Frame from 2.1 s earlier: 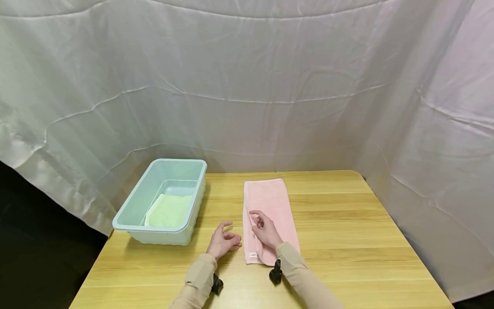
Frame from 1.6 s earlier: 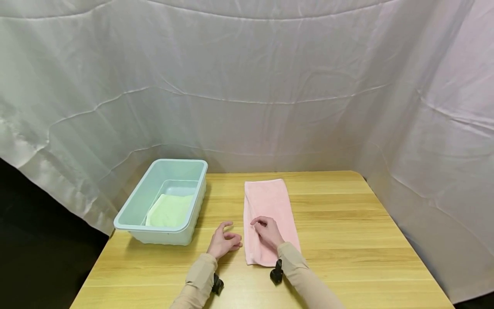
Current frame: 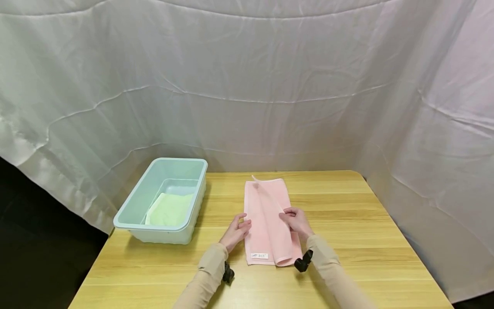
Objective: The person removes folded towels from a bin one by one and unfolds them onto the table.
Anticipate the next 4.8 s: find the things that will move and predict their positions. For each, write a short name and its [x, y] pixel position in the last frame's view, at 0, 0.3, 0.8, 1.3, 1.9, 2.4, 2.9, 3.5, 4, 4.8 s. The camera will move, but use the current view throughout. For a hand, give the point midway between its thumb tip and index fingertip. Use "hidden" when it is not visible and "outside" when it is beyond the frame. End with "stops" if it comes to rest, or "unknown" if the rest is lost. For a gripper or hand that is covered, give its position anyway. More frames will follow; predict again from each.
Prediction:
pink towel: [269, 220] [274, 219] [285, 220] [290, 221] [291, 221] [290, 221] [297, 220] [310, 217] [311, 217] [325, 210]
left hand: [250, 220] [250, 220] [250, 219] [246, 218] [246, 218] [247, 219] [257, 223] [272, 221] [271, 224] [288, 220]
right hand: [282, 214] [298, 213] [323, 217] [340, 222] [338, 217] [311, 217] [319, 216] [332, 213] [332, 220] [349, 215]

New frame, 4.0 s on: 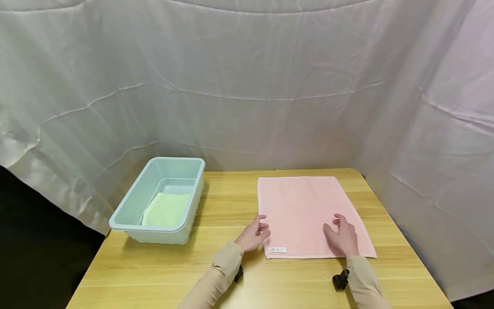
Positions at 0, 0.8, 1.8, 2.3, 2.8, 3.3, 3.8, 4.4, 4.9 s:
pink towel: [310, 216] [324, 209] [334, 204] stops
left hand: [270, 224] [287, 219] [299, 216] [302, 215] [299, 214] [290, 211] [278, 208] [249, 196] [205, 185]
right hand: [331, 219] [347, 214] [362, 209] [365, 208] [361, 207] [353, 209] [346, 207] [337, 201] [331, 198]

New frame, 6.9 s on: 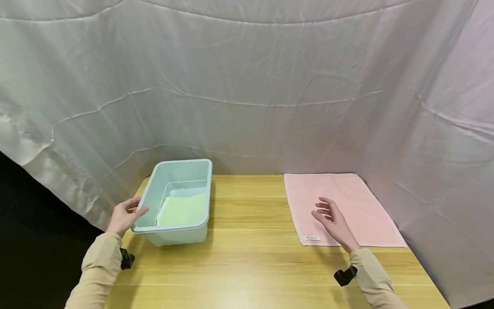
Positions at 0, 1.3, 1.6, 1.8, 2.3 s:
light blue plastic bin: [175, 201] [218, 208] [225, 209] [231, 210] [241, 212]
light green towel: [181, 211] [220, 218] [228, 219] [232, 220] [241, 223]
left hand: [147, 203] [189, 212] [198, 213] [202, 215] [212, 216]
right hand: [317, 204] [302, 201] [292, 198] [284, 196] [263, 191]

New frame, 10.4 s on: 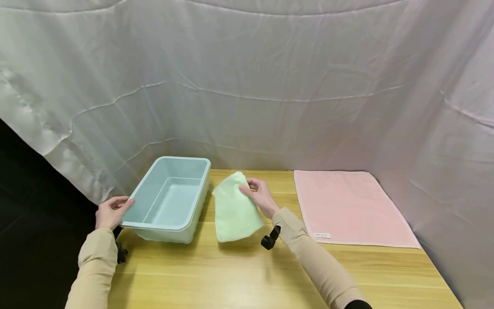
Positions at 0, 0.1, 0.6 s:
light green towel: [236, 209] [242, 213] [253, 220]
left hand: [133, 199] [134, 195] [190, 183]
right hand: [241, 184] [247, 188] [268, 199]

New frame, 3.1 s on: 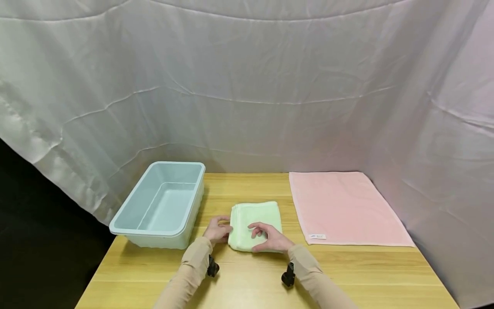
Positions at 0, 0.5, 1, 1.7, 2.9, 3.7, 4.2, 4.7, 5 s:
left hand: [233, 224] [234, 223] [234, 224] [233, 224] [216, 221] [210, 219] [229, 217] [232, 219] [228, 218]
right hand: [250, 238] [251, 239] [253, 236] [247, 240] [274, 217] [300, 224] [287, 223] [277, 227] [273, 227]

